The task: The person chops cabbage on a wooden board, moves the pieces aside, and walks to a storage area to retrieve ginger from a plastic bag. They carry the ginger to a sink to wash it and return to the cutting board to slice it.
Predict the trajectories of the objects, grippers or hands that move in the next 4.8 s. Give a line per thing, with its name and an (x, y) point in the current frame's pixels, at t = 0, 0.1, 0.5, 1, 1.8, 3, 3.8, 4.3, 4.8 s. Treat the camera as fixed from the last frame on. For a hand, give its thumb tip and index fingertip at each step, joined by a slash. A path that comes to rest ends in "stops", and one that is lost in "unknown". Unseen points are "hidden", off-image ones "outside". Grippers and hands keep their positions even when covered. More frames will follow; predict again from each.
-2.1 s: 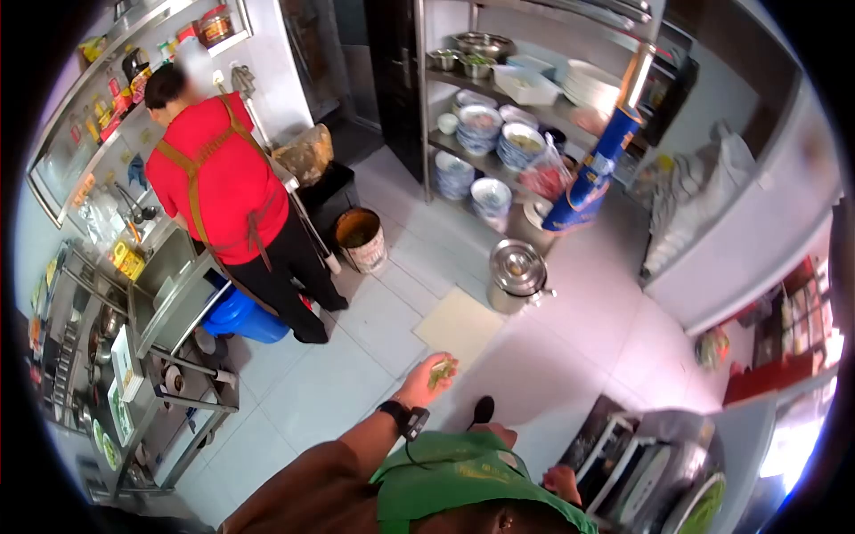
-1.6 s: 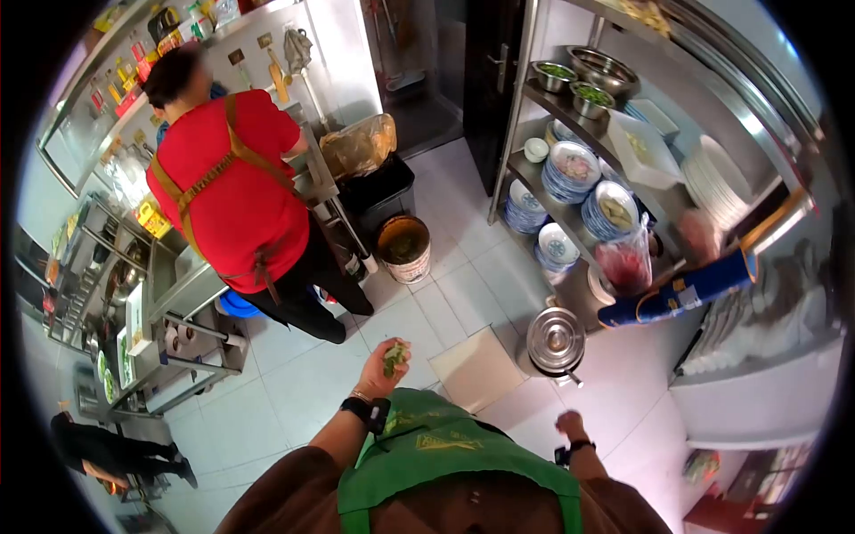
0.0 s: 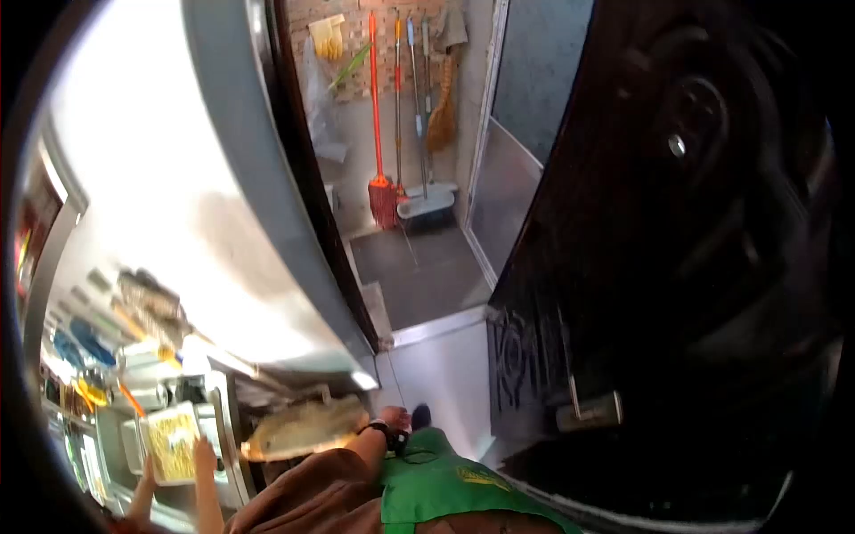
left hand: (403, 404)/(410, 407) (407, 374)/(412, 379) (406, 285)/(405, 286) (353, 194)/(356, 196) (273, 94)/(273, 93) (289, 107)/(287, 105) (276, 91)/(274, 89) (277, 89)/(276, 86) (279, 89)/(273, 80)
right hand: (515, 482)/(511, 486) (516, 450)/(510, 455) (519, 328)/(509, 330) (415, 170)/(413, 181) (361, 44)/(351, 46) (320, 69)/(313, 72) (296, 84)/(295, 81) (290, 89)/(291, 84) (286, 78)/(288, 78)

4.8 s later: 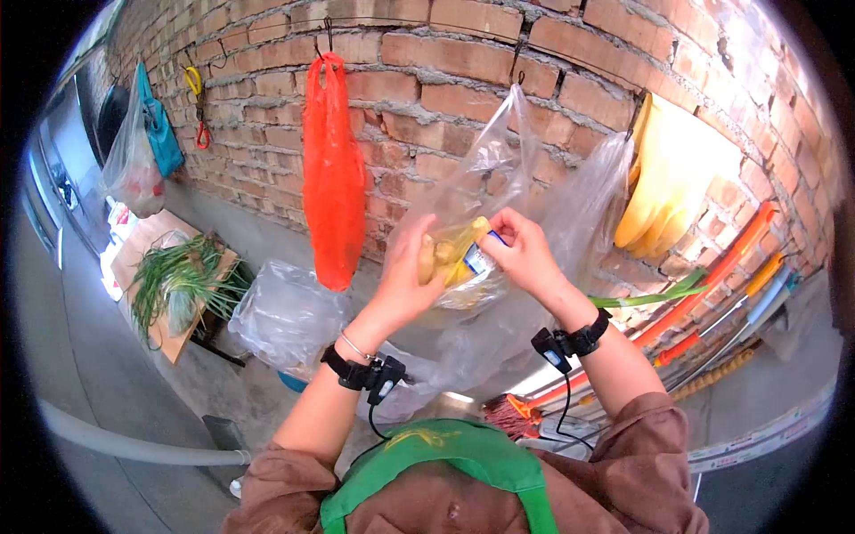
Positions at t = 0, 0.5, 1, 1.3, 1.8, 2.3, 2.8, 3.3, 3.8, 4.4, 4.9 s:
clear plastic bag of ginger: (461, 227) (463, 243) (466, 222) (465, 225) (469, 236) (475, 228) (477, 229) (473, 245) (461, 246) (464, 244) (468, 268)
piece of ginger root: hidden hidden hidden hidden hidden hidden (464, 251) (462, 258) (449, 264) (390, 220) (331, 334)
left hand: (440, 271)/(436, 219) (431, 246)/(429, 254) (409, 210)/(420, 219) (428, 225)/(437, 235) (433, 232)/(440, 246) (440, 243)/(440, 240) (463, 252)/(462, 231) (461, 270)/(458, 256) (449, 270)/(444, 255) (383, 214)/(386, 198) (317, 300)/(329, 296)
right hand: (480, 235)/(487, 231) (476, 237)/(481, 227) (486, 274)/(504, 251) (475, 256)/(486, 224) (488, 235)/(486, 218) (503, 229)/(501, 222) (491, 246)/(487, 239) (491, 252)/(490, 241) (462, 273)/(468, 262) (475, 264)/(477, 256) (483, 286)/(485, 278)

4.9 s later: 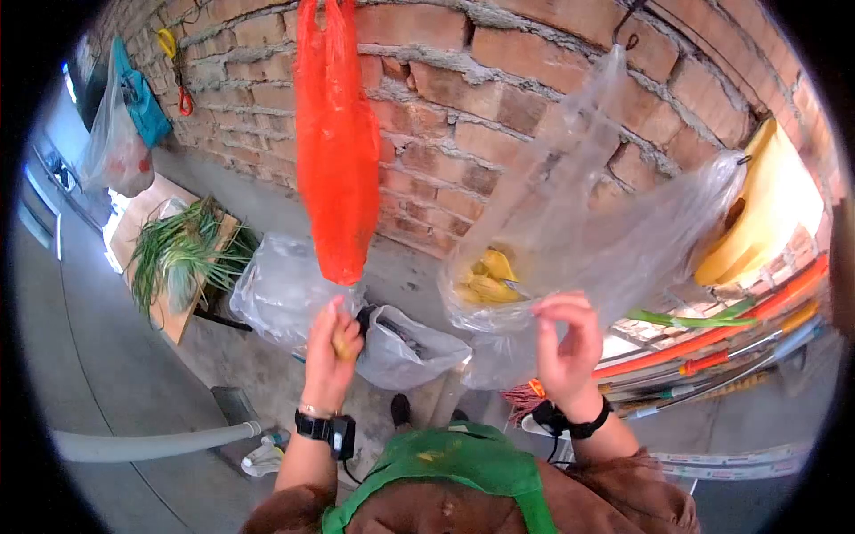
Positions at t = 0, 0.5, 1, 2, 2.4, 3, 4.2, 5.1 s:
piece of ginger root: (343, 344) outside outside hidden hidden hidden hidden hidden
left hand: (324, 305)/(338, 297) (355, 524)/(360, 532) outside unknown
right hand: (539, 316)/(546, 311) (426, 450)/(426, 449) outside unknown

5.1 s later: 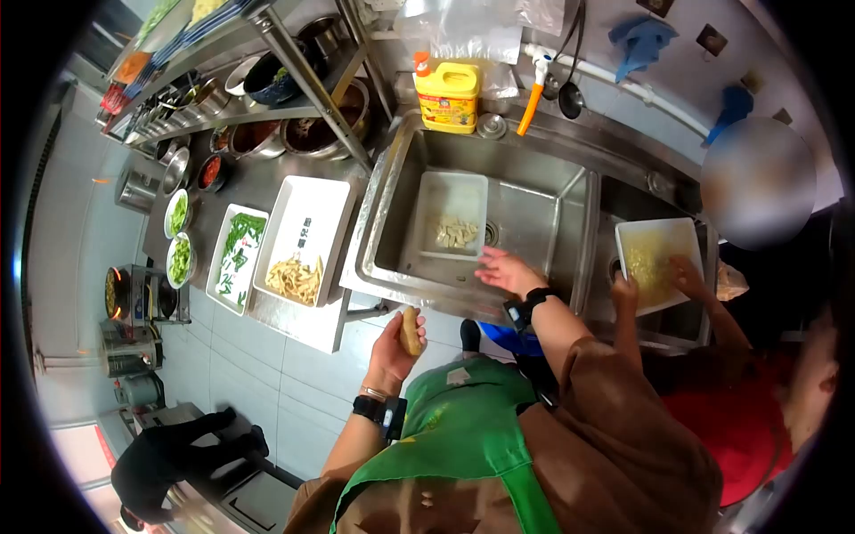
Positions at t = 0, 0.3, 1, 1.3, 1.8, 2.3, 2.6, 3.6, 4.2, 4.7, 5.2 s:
piece of ginger root: (412, 331) (423, 276) (514, 158) (515, 156) (516, 153) (518, 150) hidden hidden hidden hidden hidden
white tap handle: (541, 59) (541, 59) (541, 69) (539, 67) (539, 67) (539, 67) (539, 67) (539, 67) (524, 63) (529, 61) hidden
left hand: (398, 311)/(418, 308) (416, 254)/(432, 255) (512, 137)/(523, 142) (514, 142)/(524, 149) (514, 135)/(527, 155) (504, 143)/(516, 154) (511, 134)/(518, 150) (518, 141)/(534, 153) (510, 179)/(517, 177) (490, 224)/(485, 217) unknown
right hand: (486, 258)/(481, 247) (485, 234)/(485, 229) (551, 74)/(552, 58) (515, 137)/(519, 141) (516, 142)/(516, 142) (510, 141)/(509, 134) (515, 139)/(517, 143) (523, 145)/(529, 144) (526, 80)/(540, 74) (533, 238)/(538, 232) unknown

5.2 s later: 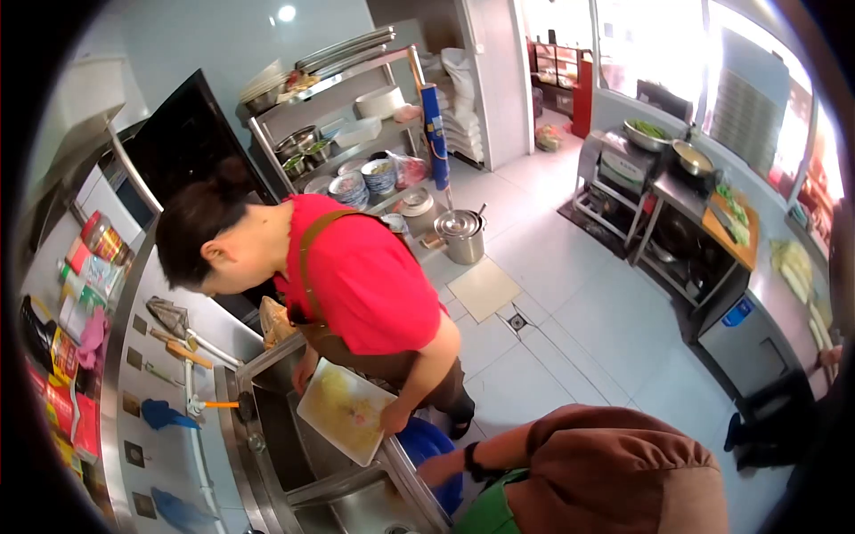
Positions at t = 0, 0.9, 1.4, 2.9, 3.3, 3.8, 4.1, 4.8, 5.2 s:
piece of ginger root: hidden (607, 304) (648, 237) (694, 208) (692, 207) (722, 205) (727, 216) (711, 236) (711, 235)
cleaver with black handle: (723, 218) (723, 218) (723, 218) (736, 227) (732, 233) (738, 222) (744, 228) (728, 225) (723, 220)

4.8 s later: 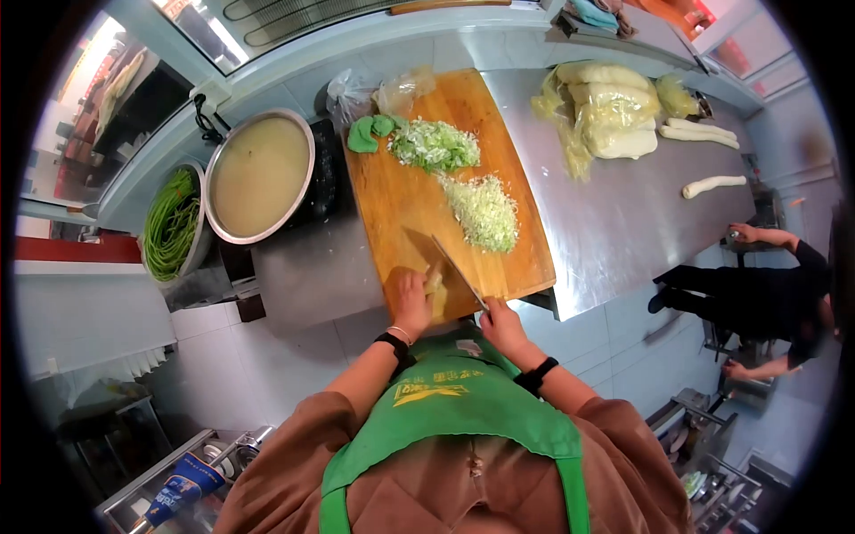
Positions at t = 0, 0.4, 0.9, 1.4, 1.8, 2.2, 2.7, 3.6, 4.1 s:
piece of ginger root: (433, 279) (433, 281) (431, 289) (425, 292) (412, 277) (399, 263) (410, 265) stops
cleaver with black handle: (460, 272) (442, 266) (436, 262) (424, 279) (474, 258) (454, 273) (480, 284) (530, 293) (541, 268)
ginger slice: hidden hidden (449, 265) (449, 265) (449, 265) (458, 261) (449, 251) (433, 234) (433, 234)
ginger slice: hidden hidden hidden (443, 281) (443, 281) (457, 269) hidden hidden (480, 271)
left hand: (430, 290)/(425, 275) (431, 292)/(426, 279) (425, 295)/(423, 286) (422, 295)/(419, 288) (418, 276)/(414, 266) (430, 277)/(425, 275) (470, 271)/(474, 259) (491, 252)/(497, 243) (482, 238)/(489, 233)
right hand: (481, 307)/(484, 299) (458, 304)/(467, 306) (454, 300)/(464, 303) (448, 312)/(457, 314) (489, 310)/(495, 304) (491, 313)/(488, 297) (510, 316)/(503, 300) (534, 344)/(535, 317) (549, 309)/(547, 285)

